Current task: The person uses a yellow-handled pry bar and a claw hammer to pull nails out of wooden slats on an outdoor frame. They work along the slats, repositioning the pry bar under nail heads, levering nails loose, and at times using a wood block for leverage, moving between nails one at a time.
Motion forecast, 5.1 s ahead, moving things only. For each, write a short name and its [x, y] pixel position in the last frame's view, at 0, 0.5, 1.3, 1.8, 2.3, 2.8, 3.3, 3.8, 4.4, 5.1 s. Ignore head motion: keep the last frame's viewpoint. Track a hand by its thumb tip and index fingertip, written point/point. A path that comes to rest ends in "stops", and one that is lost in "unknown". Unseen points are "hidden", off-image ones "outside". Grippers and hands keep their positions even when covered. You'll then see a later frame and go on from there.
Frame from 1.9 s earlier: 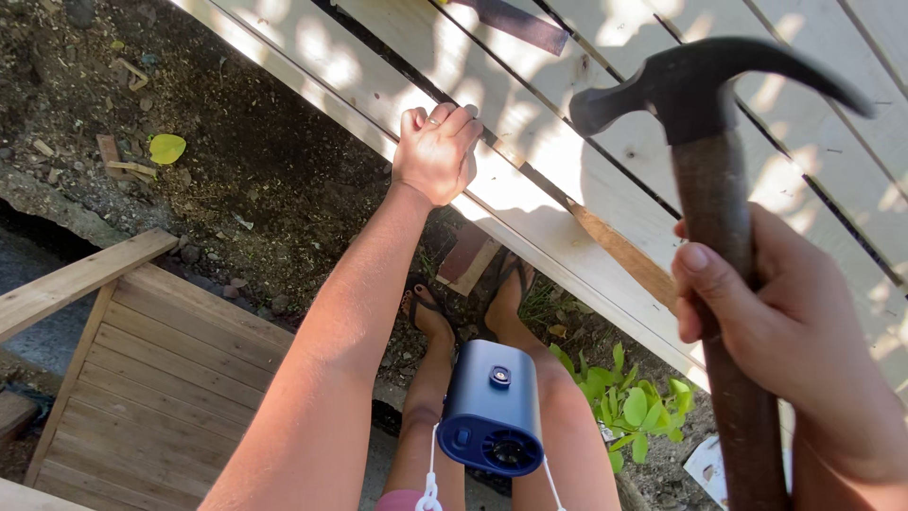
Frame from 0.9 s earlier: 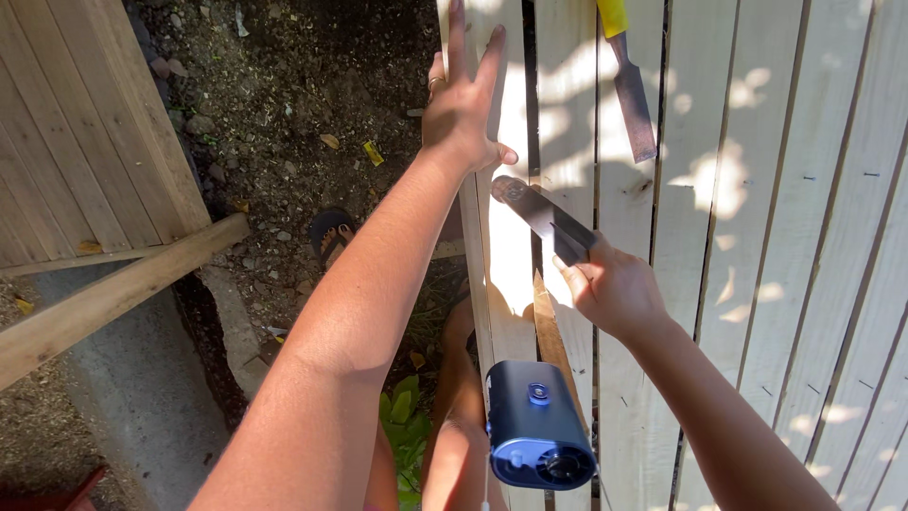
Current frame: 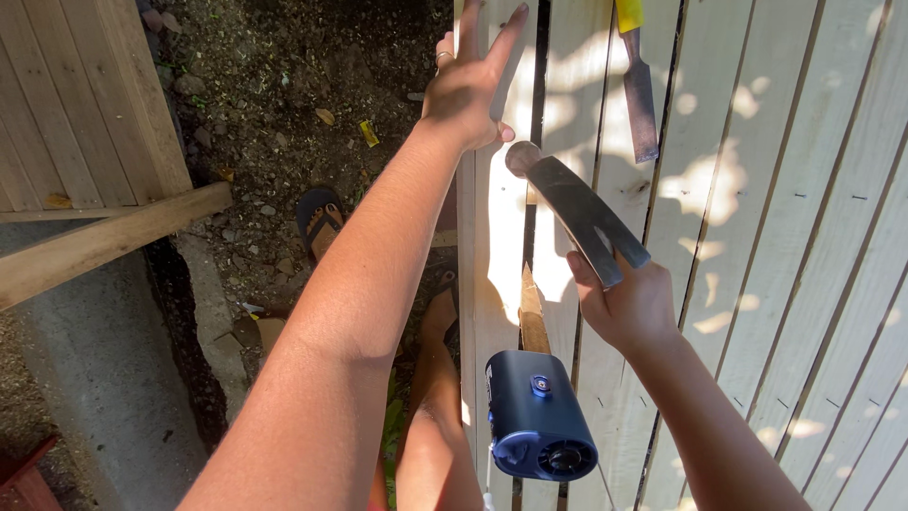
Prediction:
claw hammer with wooden handle: [603, 255] [551, 253] [690, 277] [725, 339] [725, 339] [725, 339] [720, 360] [734, 317] [649, 341] [612, 351]
tapered wood block: [535, 326] [535, 326] [535, 326] [522, 375] [598, 292] [685, 45] [670, 11] stops
yellow-handled chisel-like pry bar: [631, 45] [631, 45] [631, 45] [631, 45] [631, 45] [631, 45] [631, 45] [617, 64] [693, 8] [693, 8]
left hand: [496, 141]/[519, 11] [415, 112]/[390, 81] [484, 253]/[492, 233] [484, 264]/[484, 254] [539, 272]/[521, 283] [592, 97]/[606, 7] [609, 98]/[671, 32] [545, 63]/[563, 18] [469, 215]/[529, 202] [484, 225]/[530, 195]
right hand: [567, 258]/[582, 248] [547, 249]/[563, 239] [640, 261]/[674, 268] [498, 312]/[529, 299] [593, 278]/[619, 255] [605, 235]/[615, 229] [611, 274]/[644, 284] [637, 273]/[624, 279] [564, 305]/[574, 321] [542, 296]/[551, 313]

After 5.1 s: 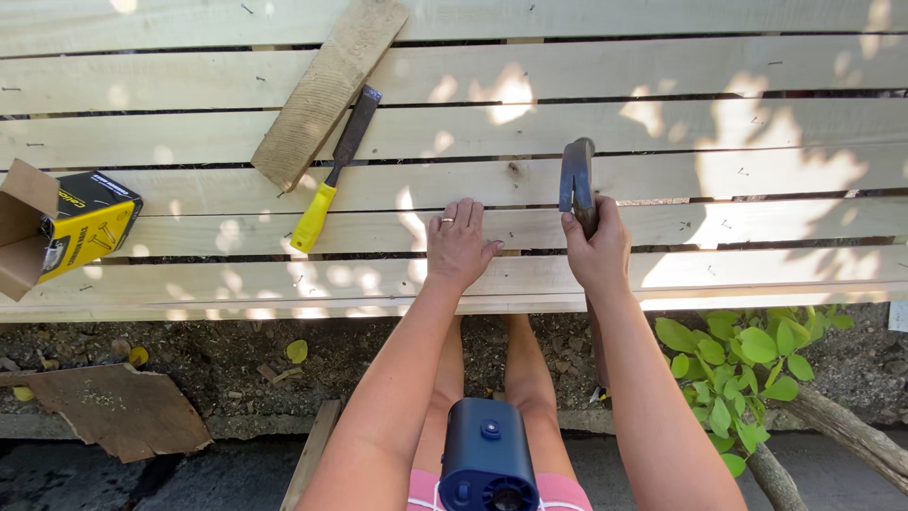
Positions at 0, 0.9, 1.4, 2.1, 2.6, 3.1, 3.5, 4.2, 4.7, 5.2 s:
claw hammer with wooden handle: [587, 234] [579, 162] [534, 205] [567, 250] [629, 314] outside [668, 478] [656, 416] [655, 358] [607, 281]
tapered wood block: [331, 91] [312, 68] [457, 122] [452, 136] [477, 135] [475, 144] [472, 164] [471, 142] [459, 141] [402, 95]
left hand: [500, 248]/[477, 206] [317, 131]/[213, 90] [447, 105]/[413, 35] [475, 166]/[435, 109] [479, 173]/[456, 140] [473, 181]/[447, 151] [477, 204]/[456, 176] [495, 163]/[462, 147] [471, 160]/[448, 129] [317, 144]/[329, 129]
right hand: [564, 213]/[584, 202] [564, 127]/[583, 112] [503, 175]/[524, 131] [535, 197]/[545, 180] [581, 188]/[569, 181] [588, 203]/[572, 219] [578, 232]/[571, 249] [658, 202]/[597, 219] [669, 221]/[603, 220] [574, 226]/[586, 214]

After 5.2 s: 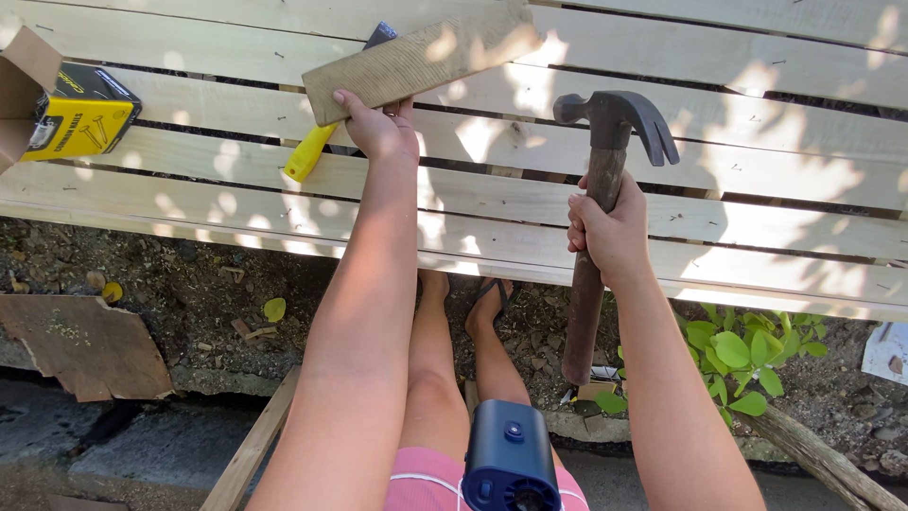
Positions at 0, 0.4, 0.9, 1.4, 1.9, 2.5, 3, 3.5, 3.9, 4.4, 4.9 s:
claw hammer with wooden handle: [599, 220] [589, 223] [619, 148] [615, 138] [576, 173] [684, 111] [650, 158] [590, 197] [572, 215] [587, 205] [625, 197]
tapered wood block: [421, 60] [422, 34] [480, 44] [473, 51] [470, 67] [526, 42] [521, 79] [517, 86] [502, 99] [515, 101] [431, 7]
left hand: [331, 88]/[344, 80] [377, 24]/outside [480, 64]/[466, 33] [481, 75]/[471, 51] [487, 91]/[468, 68] [521, 71]/[515, 44] [519, 106]/[502, 67] [516, 111]/[505, 77] [514, 121]/[500, 88] [515, 121]/[502, 88] [393, 29]/[392, 19]
right hand: [573, 197]/[586, 187] [563, 198]/[576, 193] [620, 112]/[596, 120] [584, 84]/[573, 107] [555, 111]/[557, 128] [694, 85]/[653, 101] [643, 120]/[619, 137] [585, 142]/[577, 161] [575, 152]/[567, 168] [585, 152]/[572, 175] [634, 147]/[612, 168]

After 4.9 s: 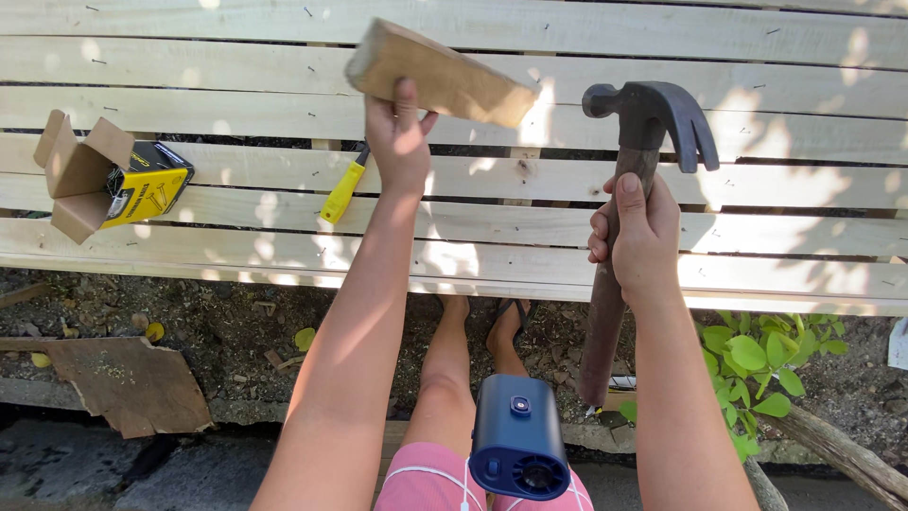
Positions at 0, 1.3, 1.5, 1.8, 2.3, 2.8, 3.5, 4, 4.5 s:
claw hammer with wooden handle: [624, 220] [625, 171] [625, 171] [625, 171] [625, 171] [625, 171] [625, 171] [625, 171] [633, 169]
tapered wood block: [443, 78] [438, 130] stops
left hand: [407, 88]/[405, 77] [504, 247]/[485, 200] [506, 247]/[486, 201] [500, 245]/[486, 201] [506, 245]/[487, 184] [506, 247]/[489, 171] [485, 183]/[463, 146] stops
right hand: [628, 177]/[611, 194] [521, 249]/[544, 207] [521, 251]/[545, 209] [525, 250]/[546, 208] [523, 248]/[552, 196] [521, 245]/[560, 178] [520, 245]/[552, 173] [520, 244]/[551, 173] [595, 161]/[628, 147]

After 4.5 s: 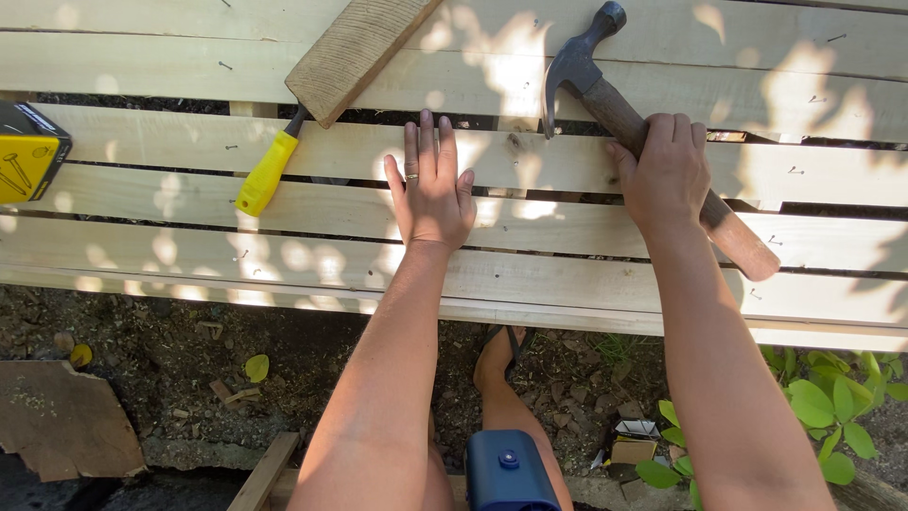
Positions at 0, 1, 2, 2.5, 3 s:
claw hammer with wooden handle: [660, 153] [579, 292] [610, 192] [620, 190] [620, 190]
left hand: [462, 174]/[442, 122] [464, 166]/[450, 117] [455, 172]/[442, 119] [459, 131]/[425, 39] [463, 94]/outside
right hand: [607, 152]/[649, 133] [584, 308]/[598, 302] [583, 197]/[613, 181] [614, 98]/outside [610, 84]/outside

